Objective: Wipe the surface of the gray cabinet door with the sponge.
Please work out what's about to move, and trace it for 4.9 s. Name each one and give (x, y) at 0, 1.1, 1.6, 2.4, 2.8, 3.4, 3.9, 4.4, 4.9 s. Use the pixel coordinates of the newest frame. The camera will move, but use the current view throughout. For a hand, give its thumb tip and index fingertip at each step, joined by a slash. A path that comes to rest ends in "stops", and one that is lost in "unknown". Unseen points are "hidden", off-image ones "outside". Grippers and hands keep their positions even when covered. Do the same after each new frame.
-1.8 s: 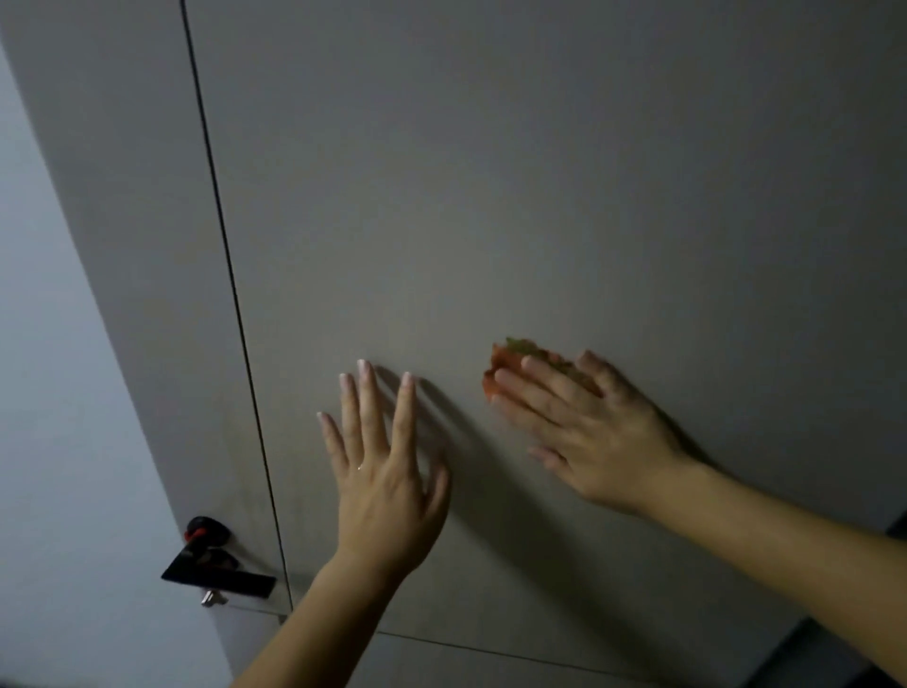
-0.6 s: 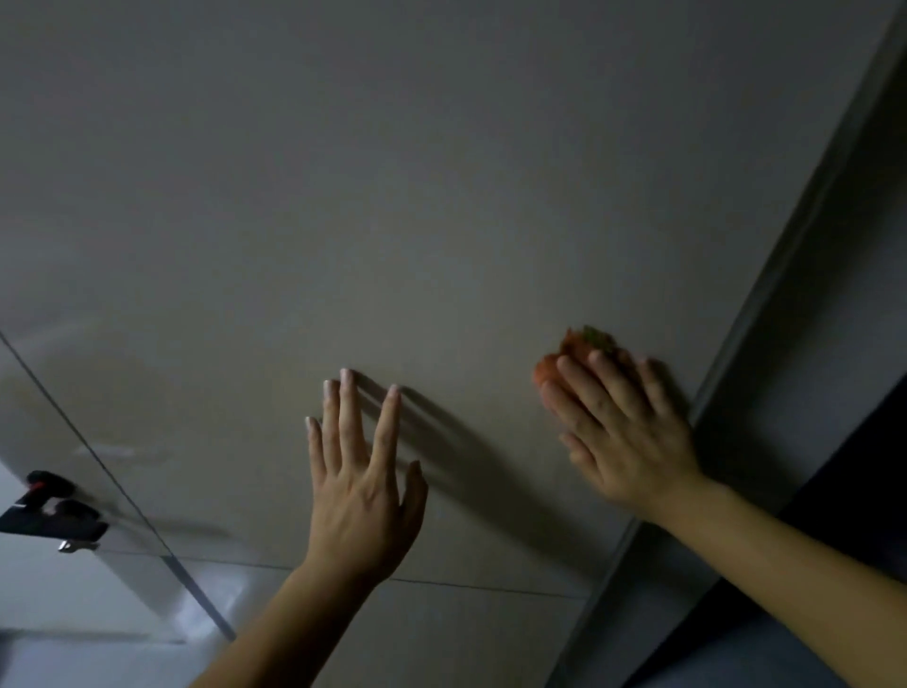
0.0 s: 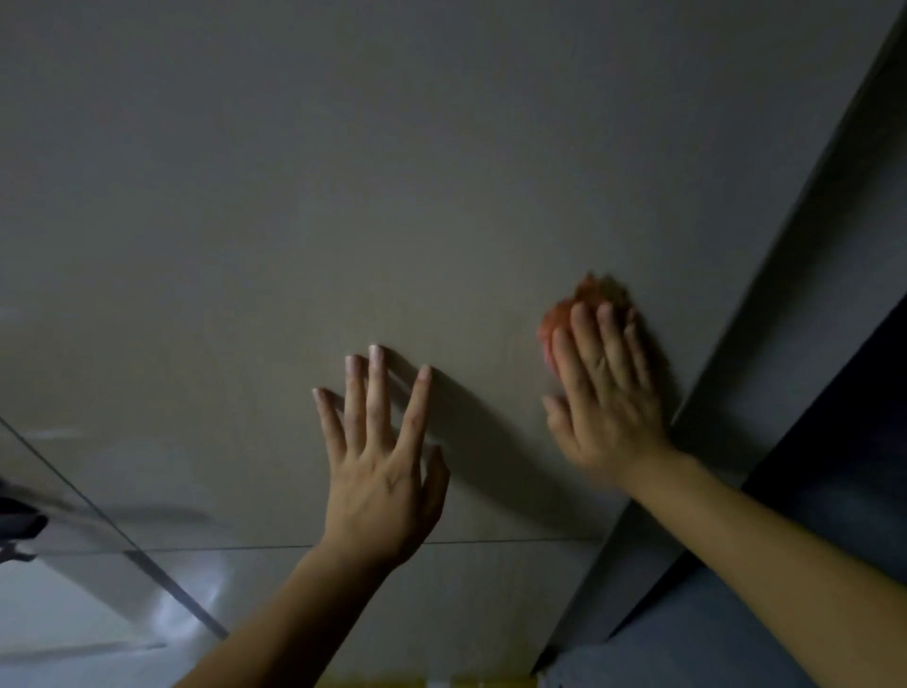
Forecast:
orange and green sponge: (585, 321) (548, 339) (528, 393) (484, 290) (401, 307) (265, 338) (138, 323) (78, 402) outside
left hand: (442, 445)/(416, 361) (430, 459)/(405, 402) (433, 452)/(402, 404) (379, 461)/(332, 399) (295, 464)/(226, 406) (206, 468)/(121, 410) (192, 469)/(99, 422) (156, 478)/(67, 436) (156, 470)/(65, 439)
right hand: (543, 382)/(559, 311) (494, 389)/(524, 298) (500, 439)/(503, 380) (425, 353)/(444, 241) (372, 368)/(357, 264) (243, 388)/(207, 315) (135, 375)/(67, 298) (103, 450)/(16, 381) (3, 455)/outside

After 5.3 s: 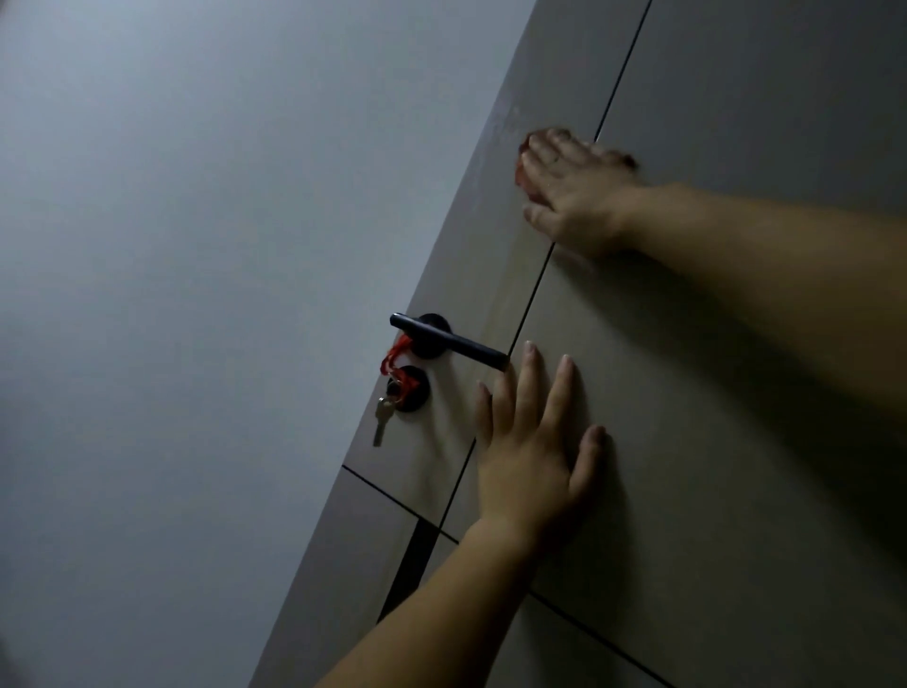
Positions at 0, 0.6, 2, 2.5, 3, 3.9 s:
orange and green sponge: (560, 160) (530, 175) (626, 214) (662, 328) (685, 503) outside
left hand: (603, 425)/(568, 350) (598, 440)/(564, 360) (587, 453)/(555, 376) (588, 454)/(554, 376) (590, 456)/(552, 381) (663, 522)/(628, 433)
right hand: (518, 205)/(525, 145) (498, 217)/(496, 156) (608, 255)/(589, 196) (645, 395)/(619, 308) (698, 601)/(650, 503) outside/(859, 653)

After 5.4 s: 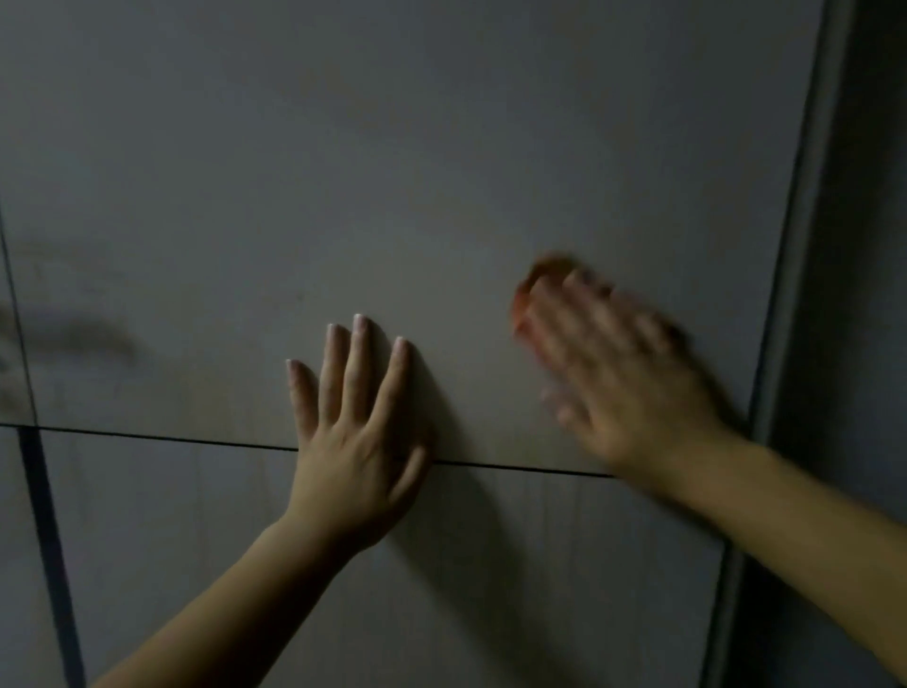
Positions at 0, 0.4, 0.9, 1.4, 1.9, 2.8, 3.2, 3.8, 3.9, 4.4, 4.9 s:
orange and green sponge: (570, 305) (604, 391) (652, 416) (452, 413) (400, 423) (213, 422) (173, 385) (48, 283) (30, 362) outside outside
left hand: (429, 429)/(394, 340) (449, 462)/(423, 374) (452, 516)/(432, 429) (364, 512)/(334, 438) (320, 497)/(281, 436) (180, 516)/(99, 470) (159, 521)/(82, 476) (111, 514)/(33, 477) (102, 522)/(20, 484) (84, 517)/(0, 488) (81, 515)/outside
right hand: (549, 378)/(538, 294) (586, 458)/(571, 379) (615, 486)/(634, 403) (424, 492)/(426, 400) (368, 510)/(368, 417) (201, 501)/(178, 416) (174, 464)/(143, 386) (37, 355)/outside (30, 429)/outside outside outside

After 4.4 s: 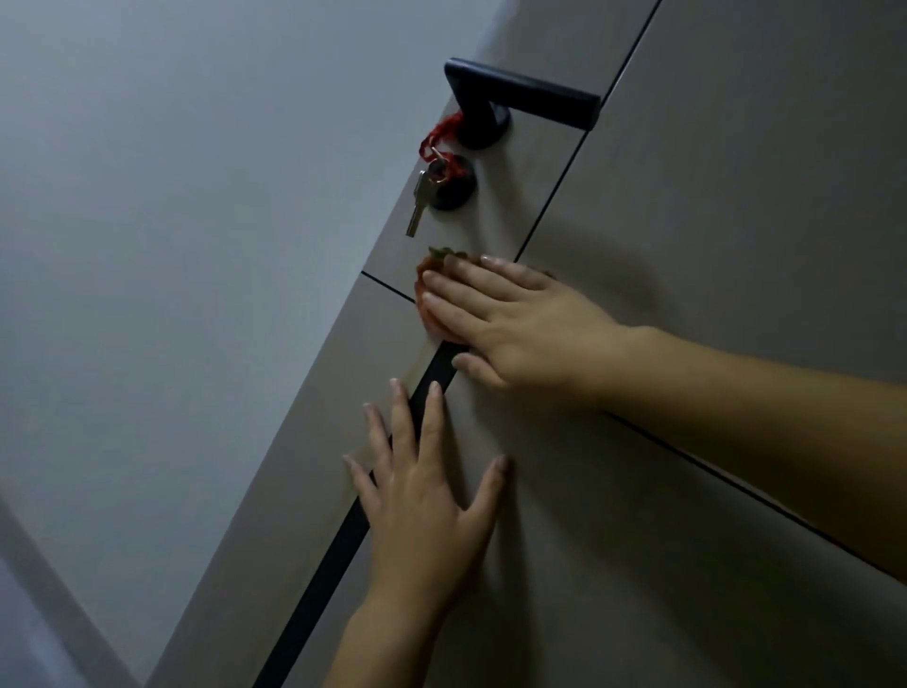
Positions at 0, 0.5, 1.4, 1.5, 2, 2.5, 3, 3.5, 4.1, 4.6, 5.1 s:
orange and green sponge: (465, 289) (518, 214) (413, 346) (411, 283) (388, 318) (505, 378) (470, 412) (379, 421) (596, 438) (657, 558) (734, 672)
left hand: (505, 462)/(427, 379) (505, 457)/(424, 381) (425, 502)/(376, 437) (427, 500)/(376, 435) (414, 525)/(366, 460) (428, 520)/(377, 454) (414, 527)/(363, 462) (391, 542)/(345, 481) (464, 568)/(431, 487) (521, 613)/(475, 519) (576, 668)/(513, 562)
right hand: (447, 348)/(421, 273) (472, 264)/(485, 180) (391, 399)/(374, 323) (373, 345)/(372, 267) (355, 375)/(350, 299) (475, 459)/(474, 368) (442, 504)/(440, 413) (355, 492)/(337, 414) (543, 512)/(572, 412) (623, 658)/(627, 543) outside/(697, 651)

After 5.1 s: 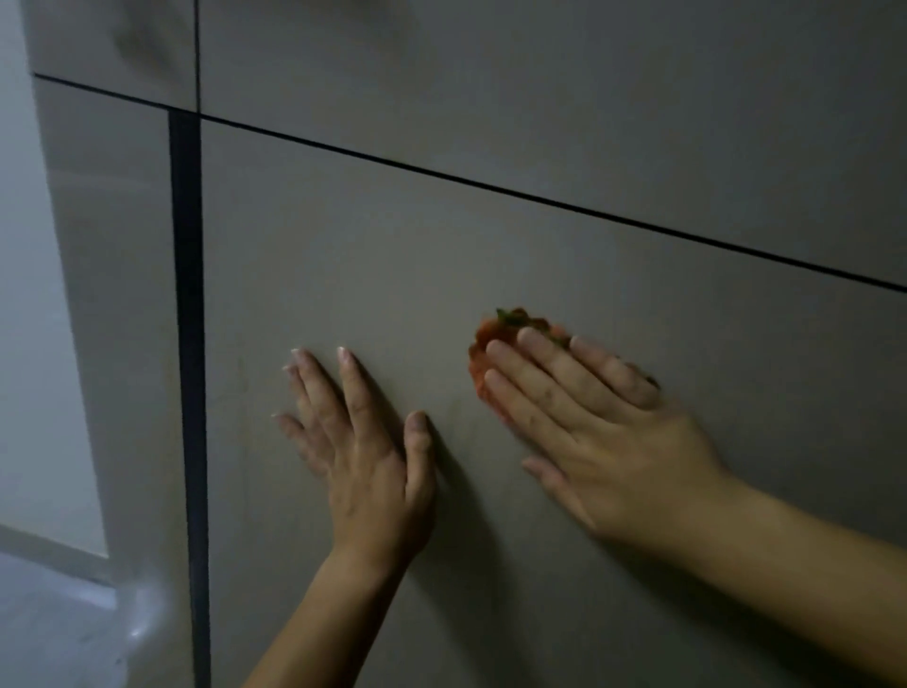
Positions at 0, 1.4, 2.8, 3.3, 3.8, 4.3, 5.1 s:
orange and green sponge: (536, 363) outside outside (785, 617) (695, 607) (642, 521) (488, 508)
left hand: (419, 412)/(339, 348) (637, 542)/(549, 458) (682, 590)/(599, 507) (663, 596)/(600, 513) (573, 579)/(513, 501) (500, 549)/(455, 476) (402, 520)/(356, 454)
right hand: (526, 443)/(499, 357) (860, 438)/outside (886, 606)/outside (747, 662)/(765, 591) (681, 658)/(669, 584) (619, 581)/(617, 502) (496, 572)/(463, 498)

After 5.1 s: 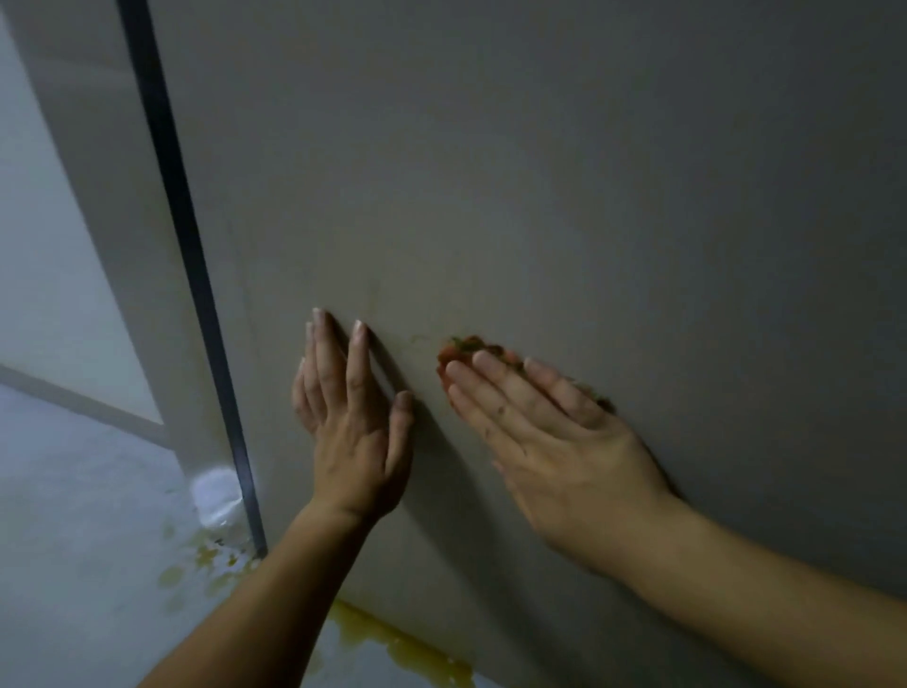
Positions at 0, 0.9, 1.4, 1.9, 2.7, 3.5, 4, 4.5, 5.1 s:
orange and green sponge: (496, 377) (366, 232) (273, 230) (174, 177) (112, 167) (188, 249) (202, 351) (170, 373) (253, 386)
left hand: (407, 389)/(356, 319) (418, 268)/(333, 220) (308, 273)/(251, 213) (214, 217)/(140, 155) (157, 197)/(94, 150) (225, 272)/(173, 224) (235, 363)/(182, 331) (200, 381)/(149, 360) (289, 402)/(230, 369)
right hand: (503, 443)/(465, 362) (505, 365)/(478, 279) (426, 381)/(403, 300) (346, 343)/(320, 259) (314, 365)/(292, 291) (323, 415)/(305, 355) (328, 424)/(302, 354) (316, 428)/(293, 361) (374, 419)/(360, 345)

